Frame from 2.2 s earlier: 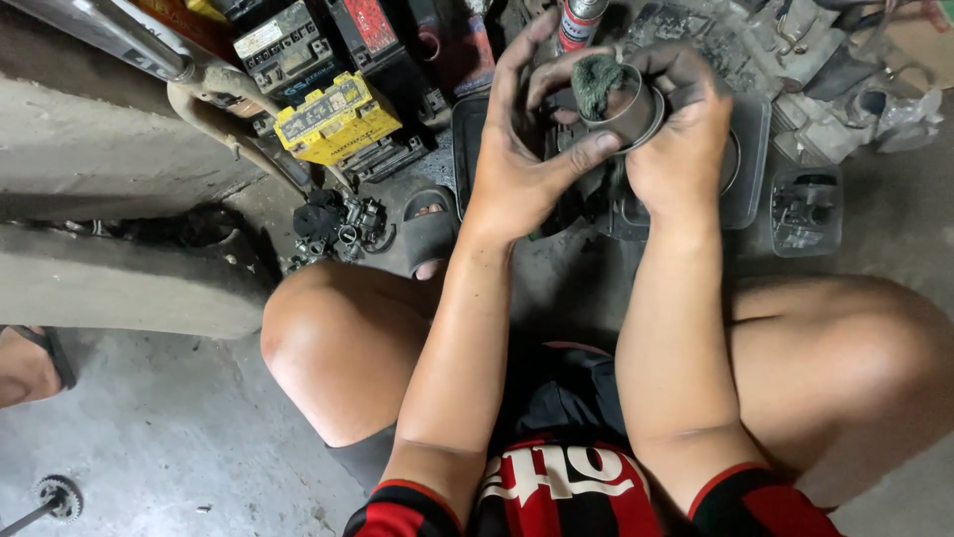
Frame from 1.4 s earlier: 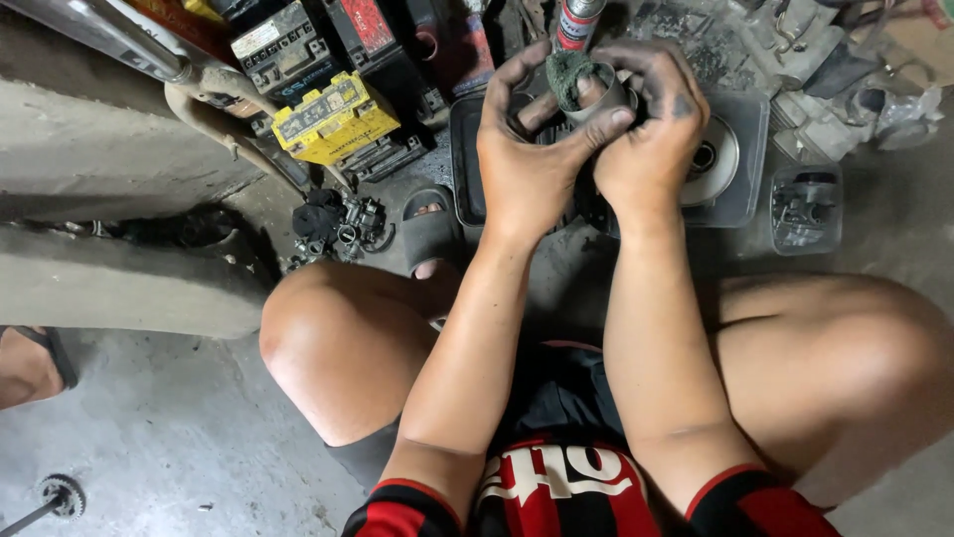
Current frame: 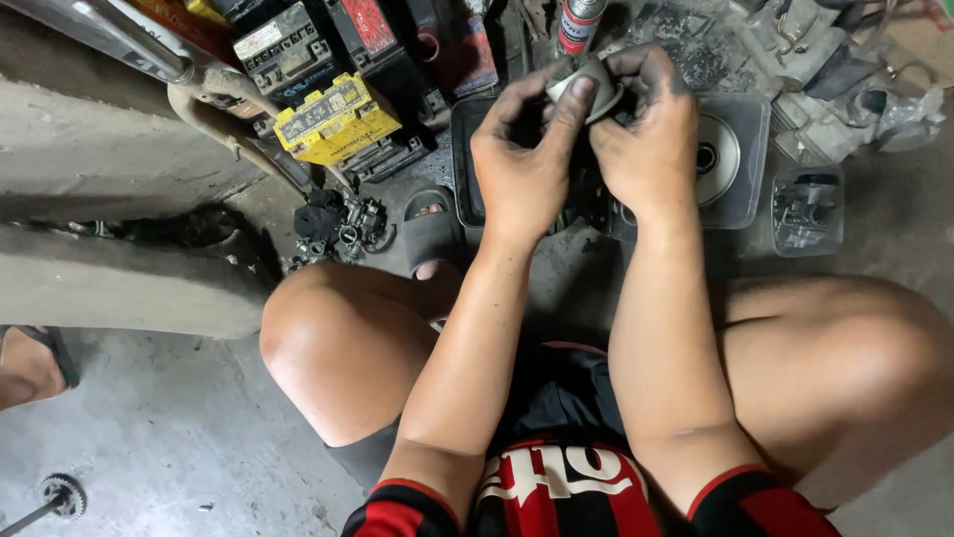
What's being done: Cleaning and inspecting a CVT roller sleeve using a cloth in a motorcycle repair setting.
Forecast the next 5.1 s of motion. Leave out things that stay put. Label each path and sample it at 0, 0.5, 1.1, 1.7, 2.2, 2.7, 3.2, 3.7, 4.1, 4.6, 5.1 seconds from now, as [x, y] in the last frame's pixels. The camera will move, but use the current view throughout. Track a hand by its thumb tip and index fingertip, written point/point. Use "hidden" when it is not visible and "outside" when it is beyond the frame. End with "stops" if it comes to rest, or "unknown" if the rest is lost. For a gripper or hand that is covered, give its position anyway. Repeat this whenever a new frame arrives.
flanged metal sleeve: [587, 90] [611, 102] [601, 121] [599, 108] [611, 122] [605, 110] [623, 115] [617, 94] [613, 101] [609, 103] [616, 99]
dark green cloth: [580, 73] [590, 76] [579, 108] [600, 62] [602, 70] [591, 63] [609, 62] stops
left hand: [582, 96]/[566, 74] [631, 126]/[557, 56] [609, 146]/[597, 84] [621, 125]/[580, 81] [606, 150]/[595, 75] [618, 138]/[584, 85] [599, 134]/[593, 87] [612, 117]/[600, 90] [603, 120]/[592, 72] [621, 117]/[593, 95] [606, 123]/[603, 87]
right hand: [599, 110]/[609, 73] [609, 88]/[612, 71] [575, 131]/[585, 94] [589, 73]/[625, 70] [588, 89]/[602, 93] [578, 79]/[621, 55] [597, 84]/[641, 84] [610, 72]/[641, 72] [600, 71]/[631, 80] [600, 65]/[635, 72] [597, 83]/[621, 62]

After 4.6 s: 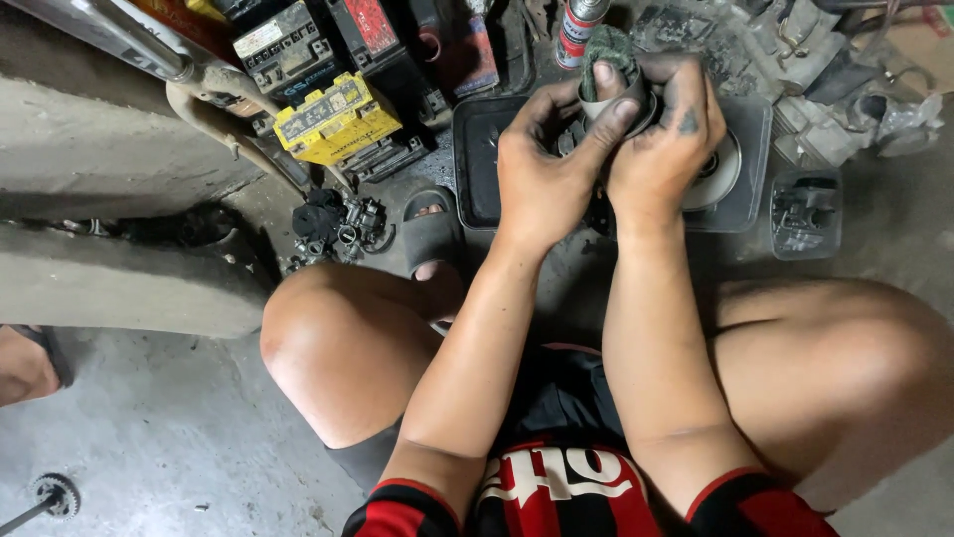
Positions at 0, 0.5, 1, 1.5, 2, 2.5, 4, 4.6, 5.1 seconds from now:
flanged metal sleeve: [613, 104] [620, 100] [606, 103] [611, 96] [615, 100] [597, 98] [528, 78] [563, 80] [613, 97]
dark green cloth: [613, 54] [610, 57] [616, 55] [608, 48] [600, 62] [596, 58] hidden [588, 215] [588, 215]
left hand: [625, 118]/[597, 96] [610, 125]/[607, 88] [625, 117]/[584, 103] [629, 120]/[580, 106] [599, 121]/[608, 89] [627, 116]/[581, 95] [484, 92]/[543, 74] [592, 127]/[509, 35] [534, 99]/[505, 45]
right hand: [605, 66]/[639, 74] [601, 84]/[625, 64] [609, 67]/[631, 68] [604, 62]/[629, 52] [602, 68]/[619, 60] [601, 63]/[616, 55] [577, 130]/[585, 113] [624, 110]/[592, 56] [676, 90]/[601, 57]

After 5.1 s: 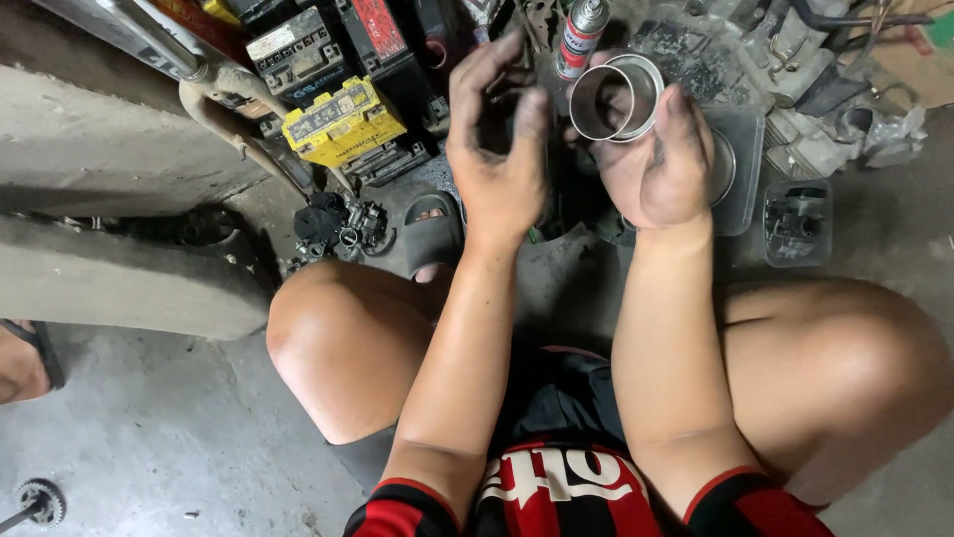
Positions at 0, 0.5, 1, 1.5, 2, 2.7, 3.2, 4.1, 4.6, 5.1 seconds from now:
flanged metal sleeve: [616, 98] [612, 93] [616, 92] [658, 99] [652, 107] [593, 97] [574, 101] [587, 113] [626, 122] [666, 113]
left hand: [540, 98]/[514, 45] [500, 78]/[425, 44] [532, 94]/[471, 30] [540, 93]/[526, 44] [584, 109]/[538, 35] [513, 88]/[529, 61] [480, 88]/[508, 73] [521, 95]/[504, 77] [589, 94]/[603, 72] [609, 108]/[607, 95]
right hand: [676, 91]/[604, 60] [679, 77]/[611, 59] [681, 69]/[608, 53] [708, 67]/[619, 59] [702, 68]/[620, 72] [646, 81]/[587, 44] [515, 147]/[589, 51] [538, 155]/[603, 50] [635, 90]/[644, 75] [634, 129]/[667, 87]

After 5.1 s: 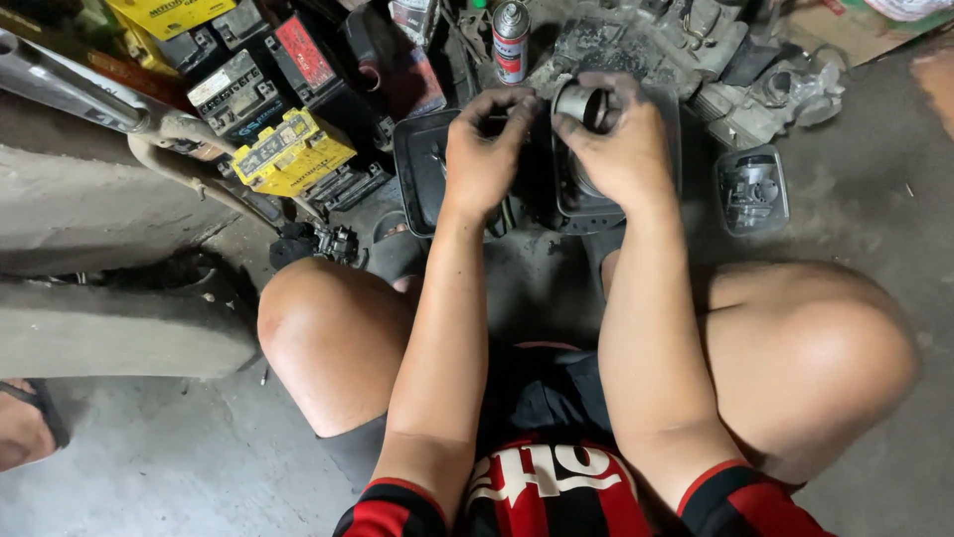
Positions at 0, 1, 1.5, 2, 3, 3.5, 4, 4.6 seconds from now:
flanged metal sleeve: [580, 106] hidden hidden [672, 139] stops
left hand: [531, 109]/[530, 98] [491, 123]/[490, 124] [451, 123]/[445, 116] [443, 132]/[444, 130] [489, 184]/[476, 149] [490, 183]/[492, 173] [484, 171]/[487, 156] [481, 166]/[485, 152]
right hand: [563, 125]/[585, 84] [637, 136]/[661, 123] [637, 112]/[660, 89] [487, 194]/[499, 177] [502, 167]/[508, 157] [505, 157]/[504, 144] [506, 154]/[505, 145] [518, 155]/[510, 144]

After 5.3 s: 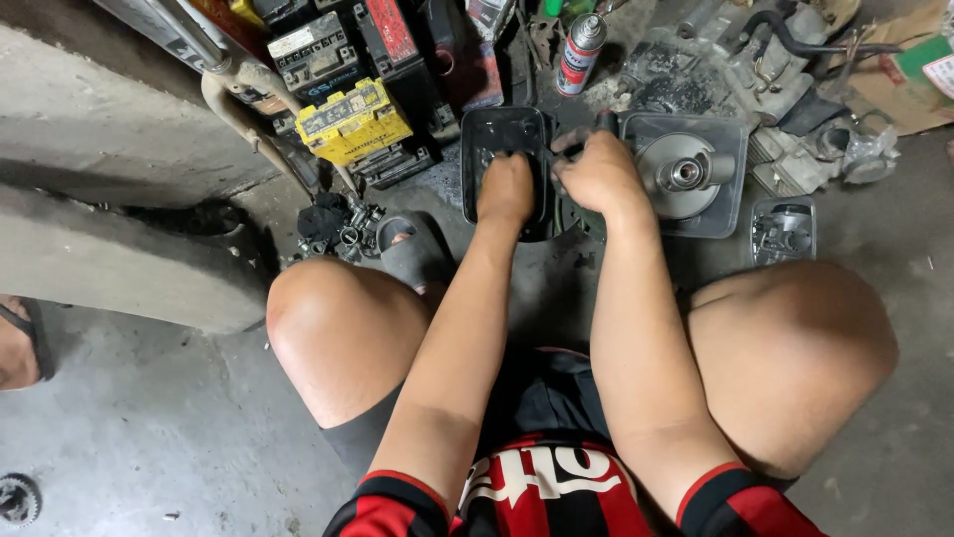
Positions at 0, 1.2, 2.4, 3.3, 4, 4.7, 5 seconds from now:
dark green cloth: [575, 216] [575, 216] [569, 167] [583, 151] [577, 150] [584, 158] [582, 147]
small metal pins: hidden hidden [498, 146] [517, 147] [563, 125] [551, 130] [543, 131]
left hand: [513, 173]/[517, 171] [502, 135]/[502, 135] [515, 136]/[513, 132] [531, 146]/[536, 138] [570, 137]/[568, 116] [572, 135]/[575, 116] [548, 130]/[552, 124]
right hand: [565, 163]/[558, 152] [540, 197]/[542, 188] [587, 169]/[598, 159] [614, 125]/[630, 105] [603, 131]/[608, 121] [598, 147]/[598, 128] [612, 133]/[616, 115]

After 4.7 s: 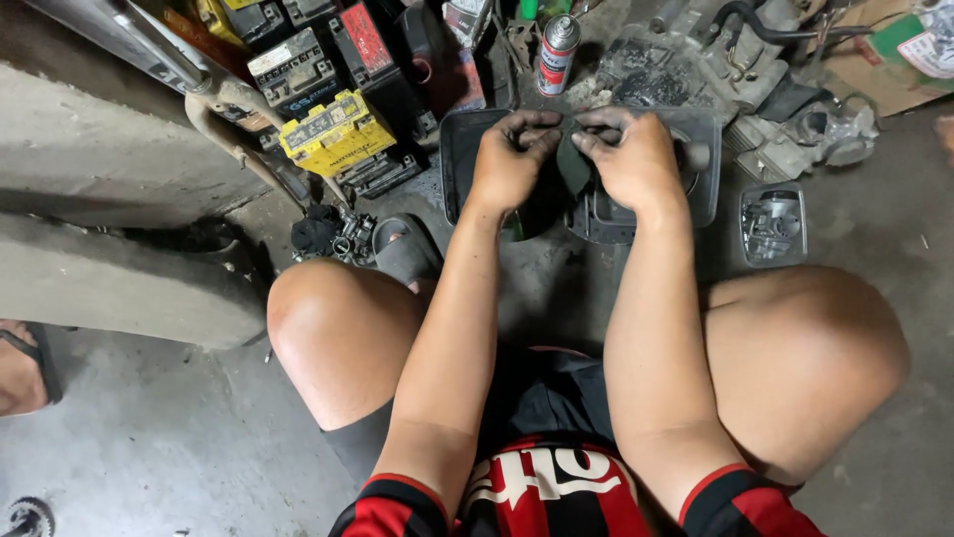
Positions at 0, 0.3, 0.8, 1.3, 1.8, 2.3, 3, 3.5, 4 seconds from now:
left hand: [555, 135]/[557, 116] [531, 131]/[536, 126] [511, 145]/[514, 119] [514, 121]/[519, 127] [522, 126]/[524, 115] [523, 128]/[535, 117] [544, 137]/[541, 102] [548, 144]/[540, 132] [548, 142]/[542, 136]
right hand: [581, 146]/[580, 127] [593, 131]/[596, 113] [576, 138]/[584, 121] [588, 124]/[585, 121] [576, 146]/[568, 127] [572, 142]/[572, 118] [586, 143]/[581, 108] [580, 133]/[577, 124] [582, 148]/[587, 123]

